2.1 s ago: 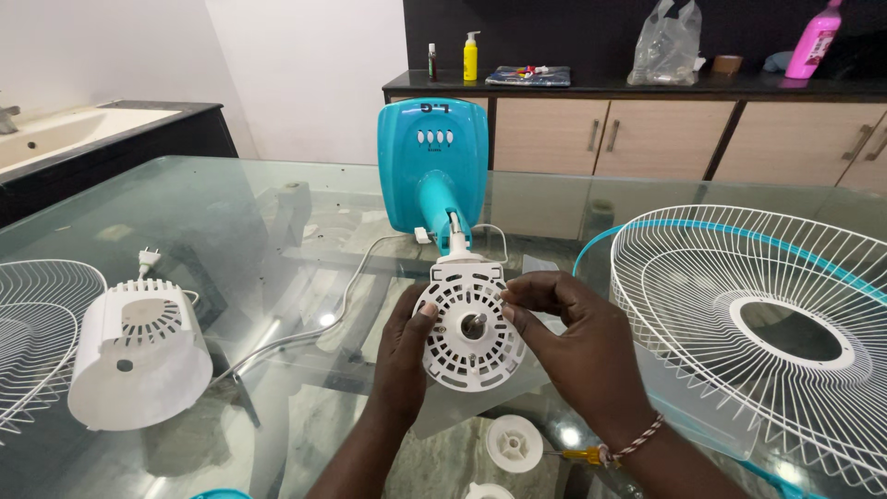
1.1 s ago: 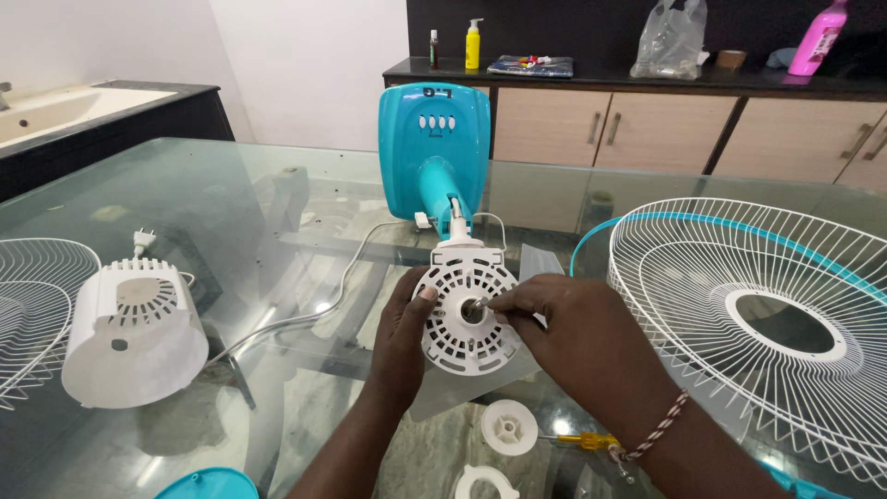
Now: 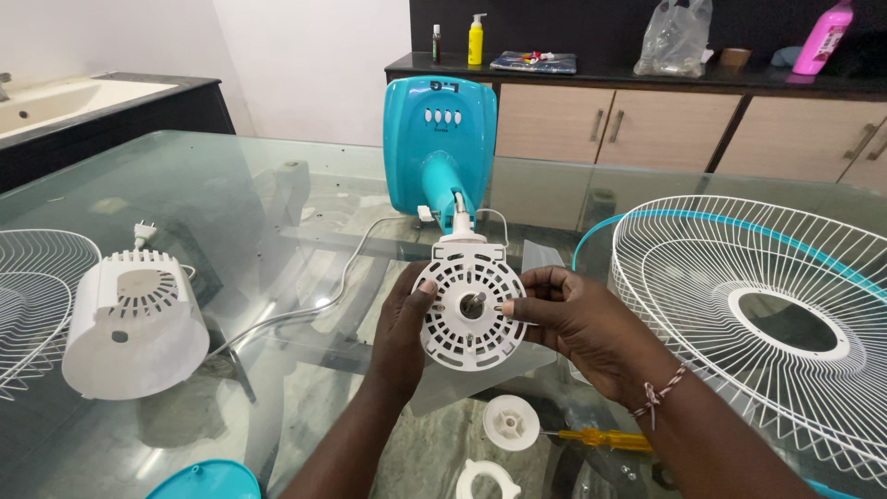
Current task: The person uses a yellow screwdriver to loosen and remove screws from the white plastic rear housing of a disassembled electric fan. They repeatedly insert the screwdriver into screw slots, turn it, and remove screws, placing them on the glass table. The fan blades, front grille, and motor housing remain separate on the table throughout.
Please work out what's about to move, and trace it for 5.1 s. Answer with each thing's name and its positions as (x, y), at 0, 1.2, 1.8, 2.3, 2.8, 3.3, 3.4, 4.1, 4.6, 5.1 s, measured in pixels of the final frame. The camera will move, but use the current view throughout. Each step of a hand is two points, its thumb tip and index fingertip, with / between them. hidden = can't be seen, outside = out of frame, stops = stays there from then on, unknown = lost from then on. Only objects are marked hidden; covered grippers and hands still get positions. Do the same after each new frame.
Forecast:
yellow screwdriver: (601, 438) (601, 438) (601, 438) (601, 438) (601, 438) (614, 467) (613, 465) (575, 383) (542, 378) (511, 379)
right hand: (505, 303)/(510, 287) (502, 309)/(506, 311) (500, 308)/(513, 311) (502, 302)/(511, 295) (543, 328)/(553, 323) (626, 464)/(625, 434) (626, 449)/(626, 425) (576, 353)/(584, 322) (550, 354)/(566, 321) (530, 360)/(521, 308)

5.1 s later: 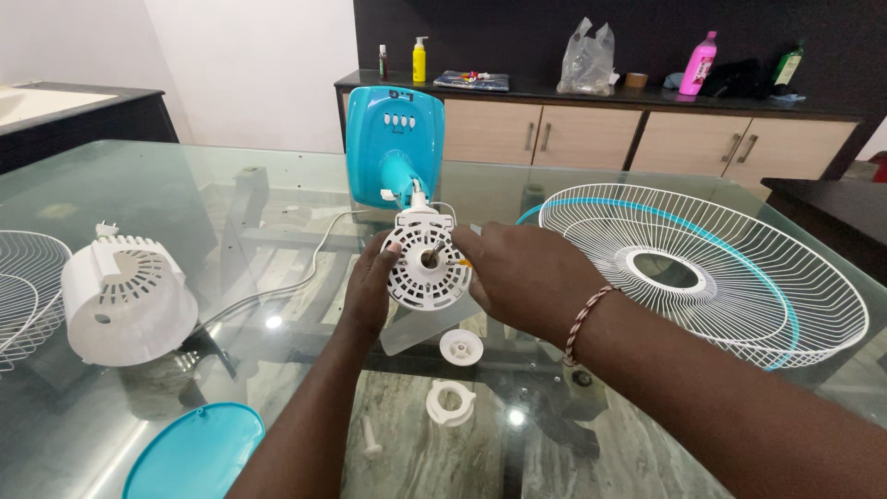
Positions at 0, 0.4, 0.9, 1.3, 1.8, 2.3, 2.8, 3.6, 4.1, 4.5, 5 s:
left hand: (394, 246)/(409, 233) (394, 247)/(409, 234) (395, 248)/(408, 235) (389, 256)/(385, 213) (391, 254)/(394, 211) stops
right hand: (480, 284)/(472, 249) (473, 277)/(471, 248) (467, 270)/(475, 243) (466, 268)/(480, 247) (463, 252)/(488, 256) (462, 258)/(476, 254) (462, 270)/(473, 246) (463, 262)/(461, 246) (460, 265)/(485, 257) (466, 264)/(468, 257) (463, 268)/(475, 256)

